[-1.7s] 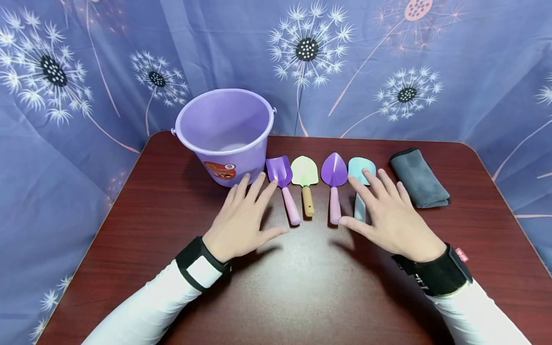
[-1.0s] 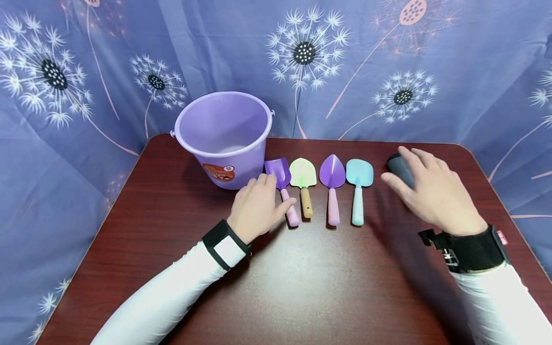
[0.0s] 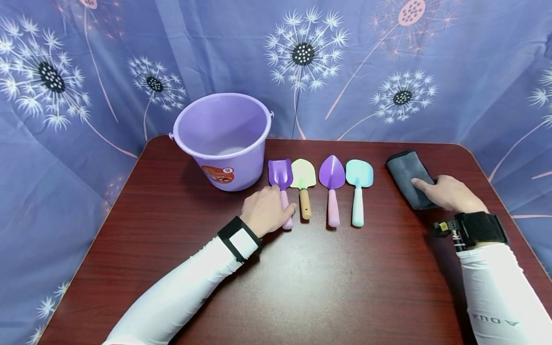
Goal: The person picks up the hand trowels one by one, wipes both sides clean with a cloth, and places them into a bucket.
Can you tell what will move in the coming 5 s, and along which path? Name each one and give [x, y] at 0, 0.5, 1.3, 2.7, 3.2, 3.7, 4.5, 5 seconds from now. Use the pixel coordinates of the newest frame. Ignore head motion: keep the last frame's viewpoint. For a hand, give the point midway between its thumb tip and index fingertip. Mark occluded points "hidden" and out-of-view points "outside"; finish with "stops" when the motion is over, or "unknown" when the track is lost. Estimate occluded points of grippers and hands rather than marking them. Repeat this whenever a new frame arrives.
folded dark gray cloth: [412, 179] [411, 180] [406, 174] [342, 180] [318, 183] [330, 179] [337, 169] [327, 174]
left hand: [288, 203] [278, 208] [265, 199] [261, 192] [261, 197] [259, 195] stops
right hand: [429, 183] [426, 189] [422, 173] [370, 169] [354, 172] [360, 168] [376, 162] [364, 167]

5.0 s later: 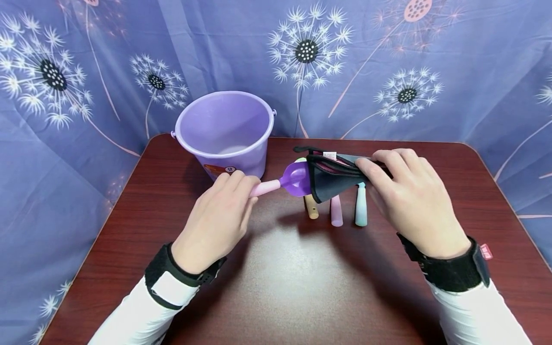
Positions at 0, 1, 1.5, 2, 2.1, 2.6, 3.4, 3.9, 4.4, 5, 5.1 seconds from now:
folded dark gray cloth: [336, 175] [315, 185] [320, 182] [330, 175] [332, 173] [340, 170] [330, 182] [319, 189] [311, 187] stops
right hand: [369, 166] [343, 182] [349, 177] [361, 172] [363, 170] [371, 168] [360, 174] [348, 183] [338, 192] [342, 190] [343, 189]

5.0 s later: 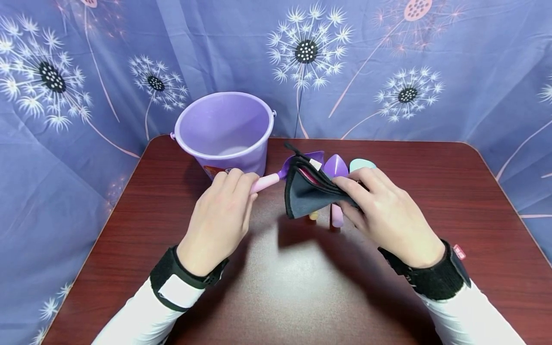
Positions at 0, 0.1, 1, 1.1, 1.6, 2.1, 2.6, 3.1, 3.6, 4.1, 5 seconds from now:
folded dark gray cloth: [314, 188] [316, 188] [336, 181] [337, 181] [333, 185] [323, 192] [318, 194] [317, 186] [324, 177] [336, 170] [340, 163]
right hand: [342, 191] [344, 190] [365, 178] [366, 177] [359, 181] [347, 190] [342, 192] [343, 188] [347, 182] [359, 175] [368, 168]

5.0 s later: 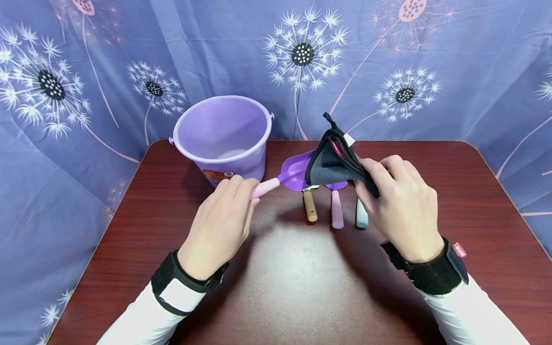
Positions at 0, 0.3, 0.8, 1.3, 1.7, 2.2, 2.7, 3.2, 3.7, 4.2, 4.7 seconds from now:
purple square-bladed trowel with pink handle: [283, 178] [282, 178] [280, 178] [282, 183] [284, 193] [281, 198] [285, 195] [298, 191] [298, 189] [297, 186] [294, 183]
folded dark gray cloth: [337, 164] [334, 165] [327, 169] [319, 175] [319, 181] [317, 184] [317, 181] [330, 162] [342, 151] [347, 149] [336, 154]
left hand: [259, 193] [258, 193] [259, 195] [265, 200] [270, 203] [267, 207] [267, 206] [270, 212] [272, 209] [271, 208] [270, 205]
right hand: [366, 169] [366, 169] [359, 174] [352, 179] [347, 181] [344, 185] [351, 178] [363, 165] [371, 160] [372, 163] [361, 169]

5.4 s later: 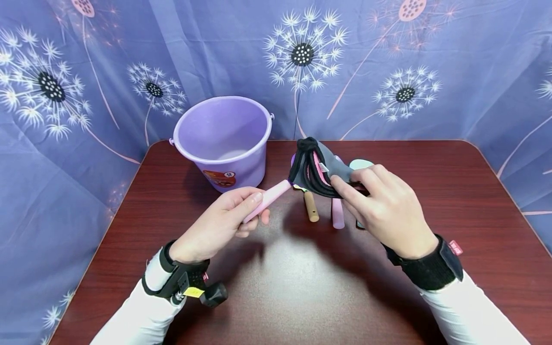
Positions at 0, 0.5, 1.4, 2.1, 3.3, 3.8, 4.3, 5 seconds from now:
purple square-bladed trowel with pink handle: [289, 182] [289, 181] [293, 180] [294, 178] [292, 175] [290, 171] stops
folded dark gray cloth: [321, 170] [322, 173] [334, 162] [340, 153] [325, 166] [325, 170] [330, 169] [340, 157]
right hand: [344, 183] [349, 178] [361, 170] [363, 166] [349, 180] [349, 179] [355, 175] [365, 169]

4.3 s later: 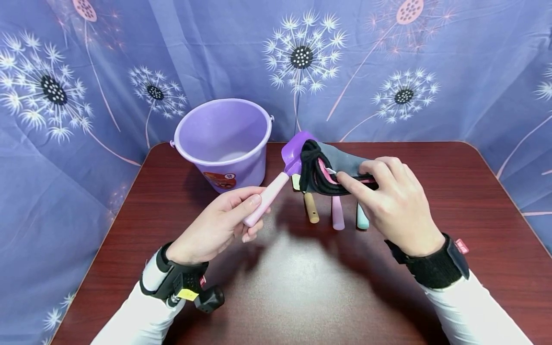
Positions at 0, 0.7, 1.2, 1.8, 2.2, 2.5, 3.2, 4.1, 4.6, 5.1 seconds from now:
folded dark gray cloth: [329, 170] [339, 158] [339, 157] [329, 170] [325, 176] [321, 177] [321, 176] [337, 167] [341, 166] [336, 170]
left hand: [270, 197] [270, 198] [272, 199] [271, 198] [271, 199] [271, 198] [270, 198] [275, 206] stops
right hand: [354, 176] [364, 170] [361, 173] [350, 184] [346, 189] [345, 191] [344, 186] [362, 174] [364, 172] [359, 177]

